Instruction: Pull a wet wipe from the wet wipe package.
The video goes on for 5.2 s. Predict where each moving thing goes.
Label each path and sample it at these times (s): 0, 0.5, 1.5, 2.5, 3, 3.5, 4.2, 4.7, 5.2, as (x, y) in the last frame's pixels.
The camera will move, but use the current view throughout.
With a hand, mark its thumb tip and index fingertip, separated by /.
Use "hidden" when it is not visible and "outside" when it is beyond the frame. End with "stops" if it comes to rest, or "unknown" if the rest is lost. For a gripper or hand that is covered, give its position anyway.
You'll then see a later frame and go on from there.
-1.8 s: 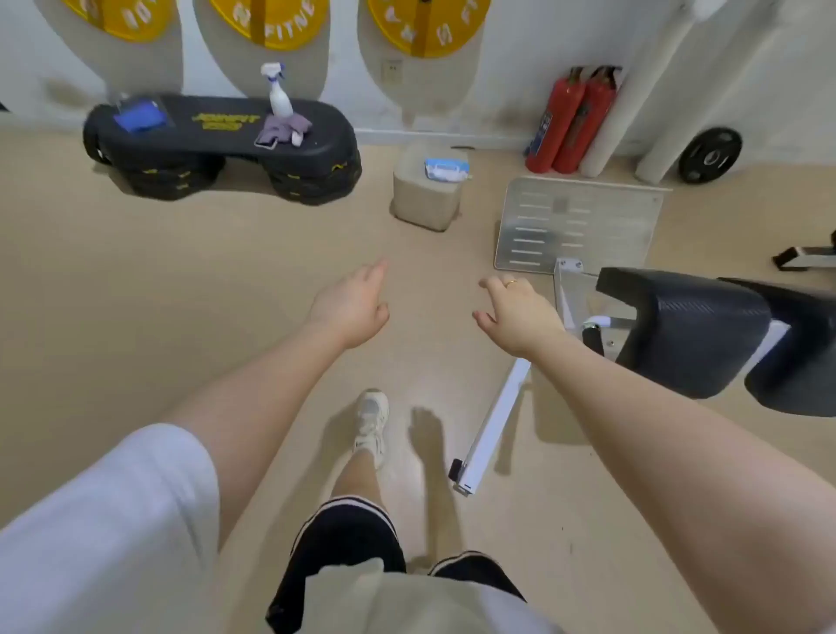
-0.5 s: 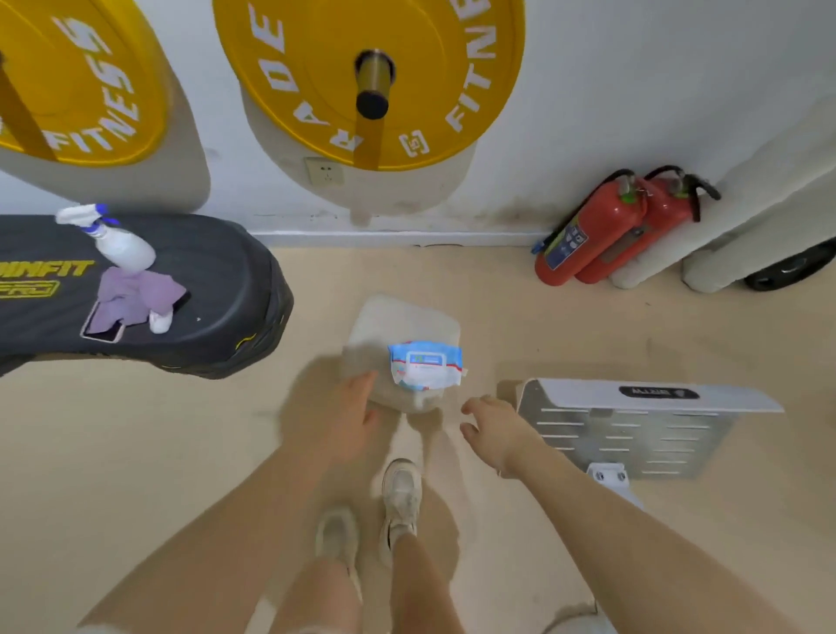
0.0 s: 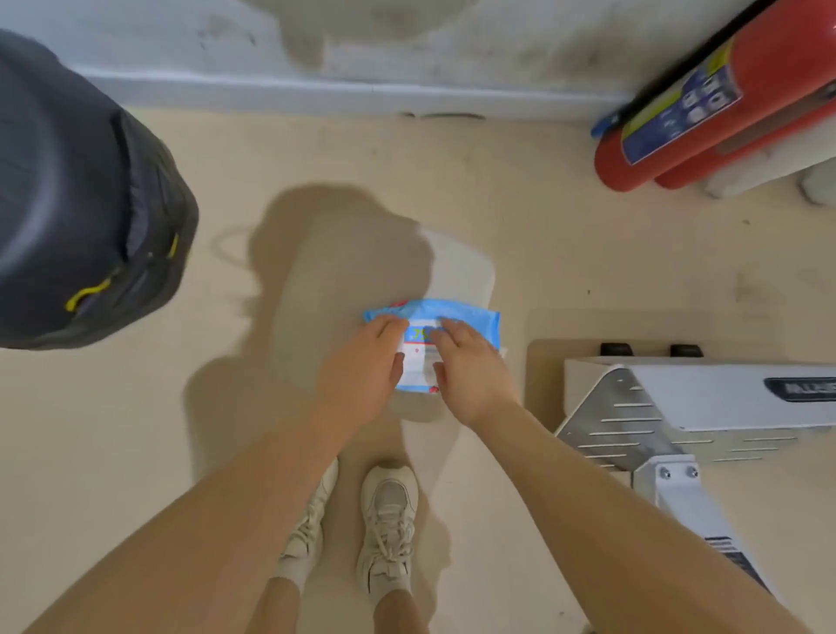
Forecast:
blue and white wet wipe package: (428, 344) (425, 349) (432, 347) (430, 354) (434, 353) (437, 357) (440, 359) (440, 358) (447, 358)
white wet wipe: hidden hidden hidden hidden hidden hidden (452, 350) (458, 365) (461, 367)
left hand: (395, 351)/(400, 318) (388, 398)/(394, 342) (415, 353)/(414, 288) (404, 352)/(414, 323) (412, 346)/(414, 317) (407, 357)/(419, 329) (425, 357)/(429, 341) (417, 344)/(418, 348) (436, 344)/(443, 350)
right hand: (439, 358)/(431, 321) (449, 303)/(451, 289) (442, 346)/(455, 340) (438, 372)/(437, 365) (457, 360)/(458, 362) (430, 351)/(434, 342) (459, 359)/(456, 356) (485, 363)/(489, 367) (495, 346)/(487, 358)

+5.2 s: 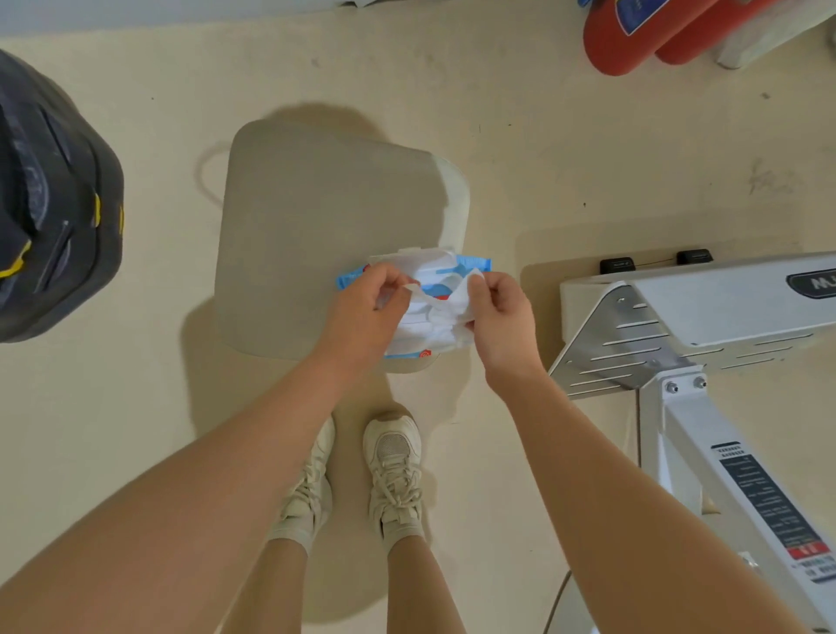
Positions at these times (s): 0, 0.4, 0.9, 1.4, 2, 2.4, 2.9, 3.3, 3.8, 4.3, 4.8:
blue and white wet wipe package: (415, 301) (382, 310) (391, 252) (419, 226) (419, 226) (419, 226) (419, 226) (419, 226) (419, 226) (419, 226) (411, 227)
white wet wipe: (438, 309) (452, 289) (454, 251) (472, 293) (431, 237) (437, 272) (440, 264) (483, 332) (517, 326) (464, 315) (427, 303)
white wet wipe: hidden hidden hidden hidden hidden hidden hidden (327, 295) (324, 288) (416, 230) (399, 270)
left hand: (405, 286)/(413, 292) (403, 247)/(404, 256) (383, 316)/(382, 261) (461, 261)/(462, 253) (369, 205)/(448, 232) (438, 264)/(424, 242) (343, 264)/(368, 249) (273, 284)/(291, 265) (298, 231)/(306, 239) (389, 240)/(408, 237) (376, 269)/(387, 234)
right hand: (475, 280)/(466, 295) (501, 265)/(487, 268) (489, 253)/(480, 235) (507, 245)/(527, 231) (425, 285)/(440, 258) (465, 269)/(460, 282) (513, 281)/(505, 280) (551, 347)/(555, 331) (514, 329)/(526, 360) (489, 302)/(460, 288) (425, 259)/(406, 229)

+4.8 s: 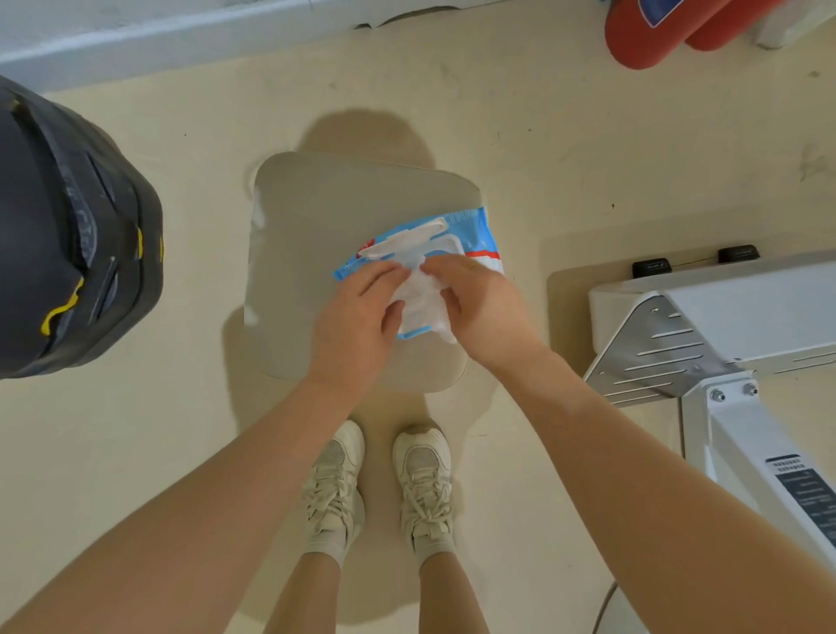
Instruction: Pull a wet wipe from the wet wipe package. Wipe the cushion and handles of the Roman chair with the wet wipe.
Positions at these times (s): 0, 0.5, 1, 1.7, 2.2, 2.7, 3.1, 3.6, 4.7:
blue and white wet wipe package: (423, 268) (427, 265) (439, 261) stops
white wet wipe: (447, 327) (442, 350) (462, 342) hidden hidden hidden hidden hidden hidden
left hand: (395, 296)/(405, 261) (388, 295)/(395, 255) (400, 318)/(421, 295) unknown
right hand: (444, 284)/(424, 254) (458, 340)/(431, 333) (490, 327)/(460, 295) unknown

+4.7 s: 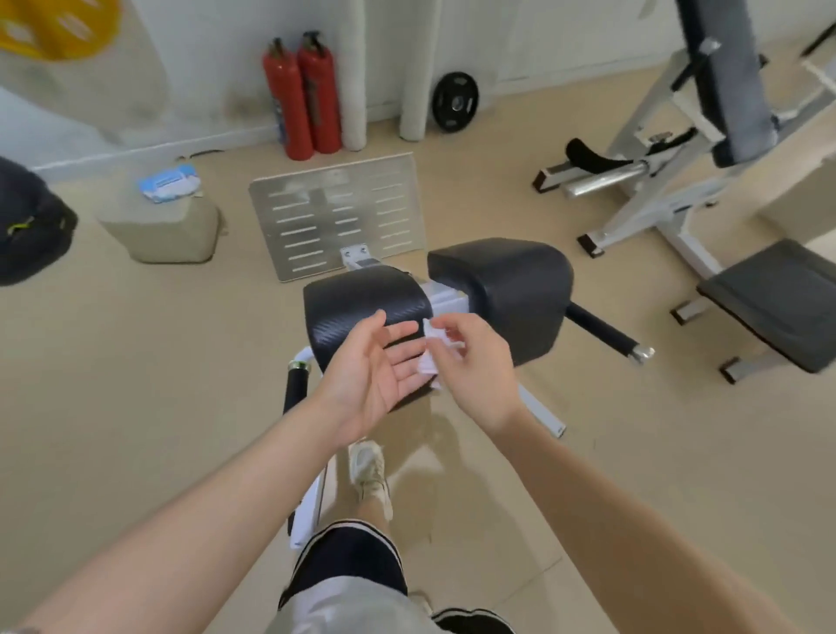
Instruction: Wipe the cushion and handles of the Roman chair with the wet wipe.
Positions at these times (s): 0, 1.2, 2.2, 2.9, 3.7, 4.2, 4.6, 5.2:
white wet wipe: (438, 345) (319, 280) (312, 286) (340, 274) (375, 261) (371, 266) (324, 275) (373, 277)
left hand: (386, 313)/(424, 323) (318, 294)/(318, 291) (316, 289)/(314, 287) (316, 292)/(316, 285) (341, 289)/(313, 285) (343, 290)/(313, 287) (339, 291)/(315, 284) (342, 288)/(320, 284)
right hand: (432, 338)/(430, 317) (328, 271)/(317, 280) (322, 278)/(302, 286) (356, 267)/(332, 273) (388, 256)/(373, 262) (384, 263)/(364, 266) (338, 264)/(317, 274) (394, 278)/(371, 282)

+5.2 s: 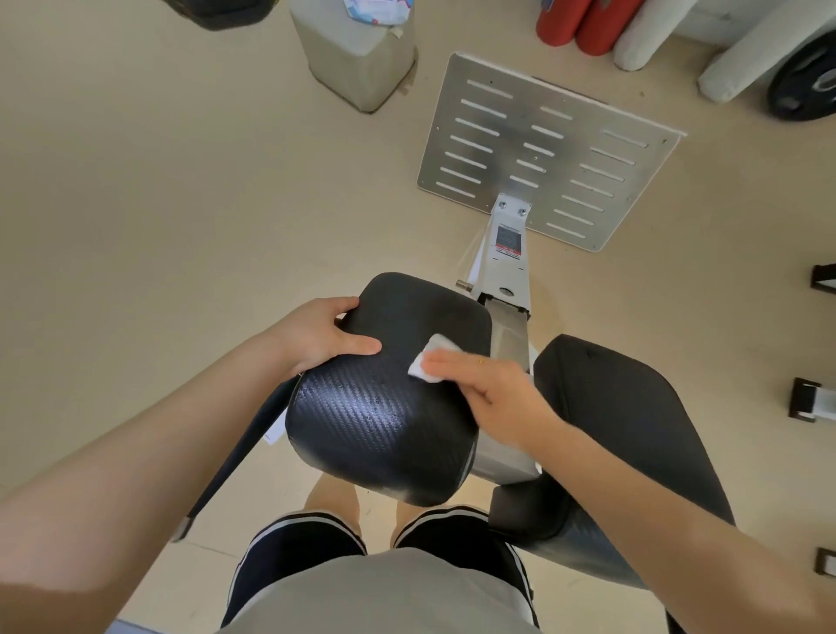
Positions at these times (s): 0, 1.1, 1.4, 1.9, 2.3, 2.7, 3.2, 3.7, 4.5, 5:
white wet wipe: (432, 358) (367, 324) (363, 312) (313, 356) (336, 348) (407, 321) (370, 357) (383, 419) (463, 388) (453, 409)
left hand: (382, 346)/(375, 304) (324, 296)/(351, 318) (307, 289)/(343, 315) (290, 285)/(334, 318) (296, 303)/(339, 327) (331, 356)/(353, 340) (329, 363)/(326, 315) (357, 436)/(331, 351) (349, 438)/(315, 358) (336, 439)/(341, 386)
right hand: (457, 381)/(424, 364) (388, 332)/(361, 306) (387, 322)/(363, 294) (333, 370)/(304, 356) (351, 359)/(328, 337) (427, 331)/(403, 308) (394, 364)/(362, 345) (411, 430)/(371, 414) (467, 418)/(455, 379) (469, 440)/(450, 400)

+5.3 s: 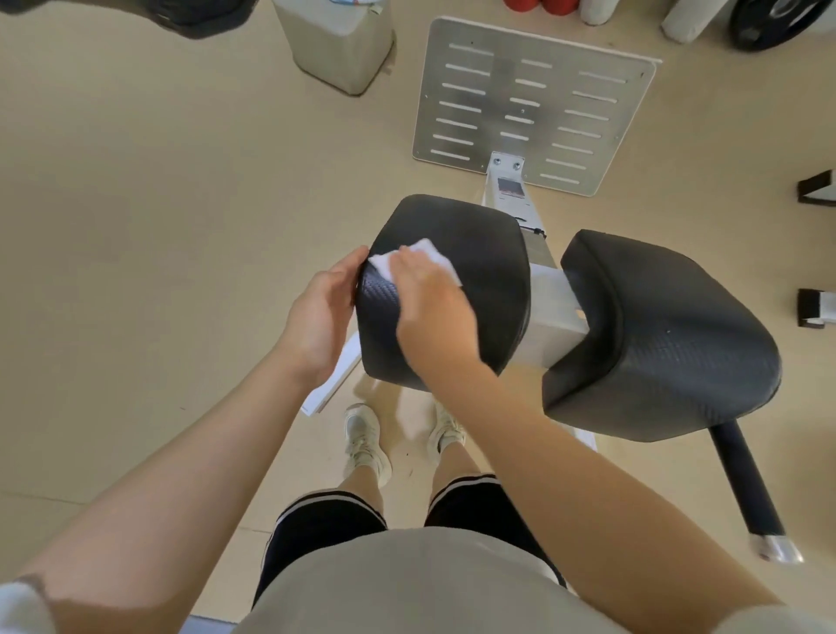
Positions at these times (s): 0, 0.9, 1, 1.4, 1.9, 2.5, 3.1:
white wet wipe: (413, 261) (499, 291) (503, 292) (493, 308) (406, 308) (423, 324) (419, 346)
left hand: (354, 270)/(373, 254) (363, 263)/(396, 256) (360, 266)/(392, 259) (366, 271)/(400, 277) (353, 280)/(382, 276) (338, 314)/(369, 300) (352, 333)/(375, 307)
right hand: (413, 287)/(393, 269) (494, 336)/(504, 278) (496, 332)/(510, 274) (455, 337)/(487, 300) (376, 355)/(398, 309) (399, 368)/(416, 324) (404, 376)/(416, 346)

